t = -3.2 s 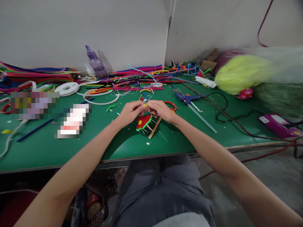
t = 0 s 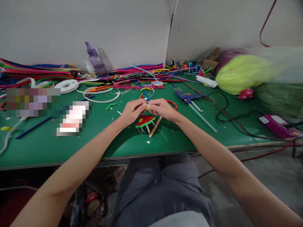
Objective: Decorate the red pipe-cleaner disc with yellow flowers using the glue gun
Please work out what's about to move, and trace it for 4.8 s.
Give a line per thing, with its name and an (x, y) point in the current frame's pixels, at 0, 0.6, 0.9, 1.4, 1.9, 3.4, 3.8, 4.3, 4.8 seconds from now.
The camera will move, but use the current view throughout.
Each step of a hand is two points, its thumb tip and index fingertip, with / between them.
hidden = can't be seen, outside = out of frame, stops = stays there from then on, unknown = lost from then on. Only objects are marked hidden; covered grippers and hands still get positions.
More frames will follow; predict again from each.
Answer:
red pipe-cleaner disc with green rim: (145, 121) (145, 121) (145, 120) (145, 106) (143, 102) (143, 102) (143, 100) (143, 92) (144, 92)
small yellow pipe-cleaner flower: (148, 107) (151, 101) (150, 102) (156, 93) (150, 100) (150, 101) (151, 99) (150, 94) (151, 94)
left hand: (148, 105)/(144, 112) (144, 105)/(142, 112) (144, 108)/(144, 110) (145, 101)/(146, 98) (141, 98)/(141, 94) (141, 97)/(142, 94) (141, 97)/(141, 94) (140, 97)/(136, 99) (143, 97)/(140, 96)
right hand: (147, 107)/(153, 112) (151, 104)/(152, 109) (150, 103)/(151, 109) (156, 92)/(155, 99) (150, 101)/(154, 107) (149, 102)/(150, 101) (151, 101)/(152, 101) (147, 100)/(149, 101) (149, 98)/(150, 100)

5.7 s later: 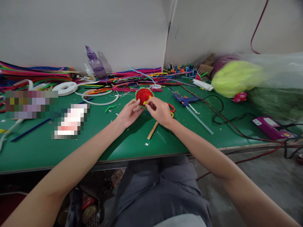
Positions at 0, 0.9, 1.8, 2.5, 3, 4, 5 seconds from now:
right hand: (147, 105)/(147, 107) (145, 100)/(151, 97) (148, 103)/(149, 95) (150, 99)/(151, 99) (152, 96)/(154, 97) (151, 97)/(153, 98) (151, 98)/(152, 100)

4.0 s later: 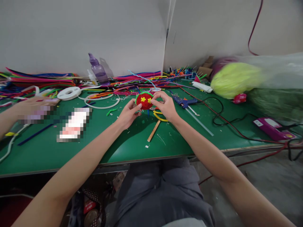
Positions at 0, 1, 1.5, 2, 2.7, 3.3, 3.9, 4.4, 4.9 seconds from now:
red pipe-cleaner disc with green rim: (144, 101) (145, 101) (145, 102) (144, 101) (145, 102) (144, 101) (138, 97) (141, 100) (144, 101)
small yellow pipe-cleaner flower: (150, 100) (150, 101) (149, 102) (149, 101) (149, 102) (149, 101) (153, 106) (154, 109) (154, 109)
left hand: (143, 104)/(140, 104) (143, 105)/(140, 105) (143, 105)/(140, 105) (143, 104)/(140, 104) (144, 105)/(141, 105) (143, 104)/(140, 104) (136, 101)/(134, 102) (139, 102)/(135, 103) (140, 104)/(137, 104)
right hand: (151, 100)/(153, 101) (151, 101)/(152, 103) (151, 101)/(152, 101) (152, 99)/(152, 99) (149, 101)/(152, 99) (151, 103)/(149, 102) (153, 108)/(155, 107) (187, 99)/(181, 97) (188, 105)/(181, 99)

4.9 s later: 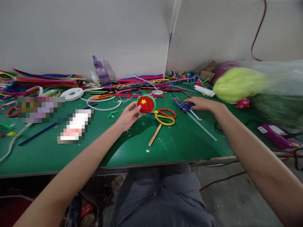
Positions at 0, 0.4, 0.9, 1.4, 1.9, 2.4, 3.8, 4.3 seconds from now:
blue hot glue gun: (185, 106) (180, 106) (179, 102) (182, 100) (174, 107) (173, 107) (172, 107) (174, 105)
right hand: (190, 108)/(183, 103) (185, 104)/(183, 102) (182, 105)/(183, 103) (192, 108)/(177, 108) (183, 114)/(172, 112) (182, 113)/(173, 115) (181, 114)/(173, 114) (183, 113)/(174, 112)

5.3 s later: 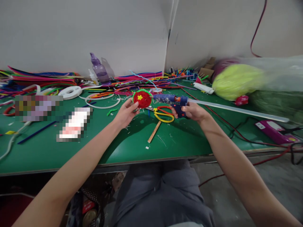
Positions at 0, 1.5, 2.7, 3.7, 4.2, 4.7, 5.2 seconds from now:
small yellow pipe-cleaner flower: (155, 110) (155, 109) (150, 102) (150, 103) (150, 102) (150, 104) (151, 104)
blue hot glue gun: (173, 102) (183, 108) stops
left hand: (140, 103)/(137, 102) (137, 101)/(133, 103) (143, 106)/(138, 105) stops
right hand: (181, 110)/(174, 109) (156, 109)/(156, 110) (152, 102)/(153, 104) (152, 105)/(149, 106) (155, 100)/(154, 98) (149, 104)/(151, 100) (150, 104)/(150, 97)

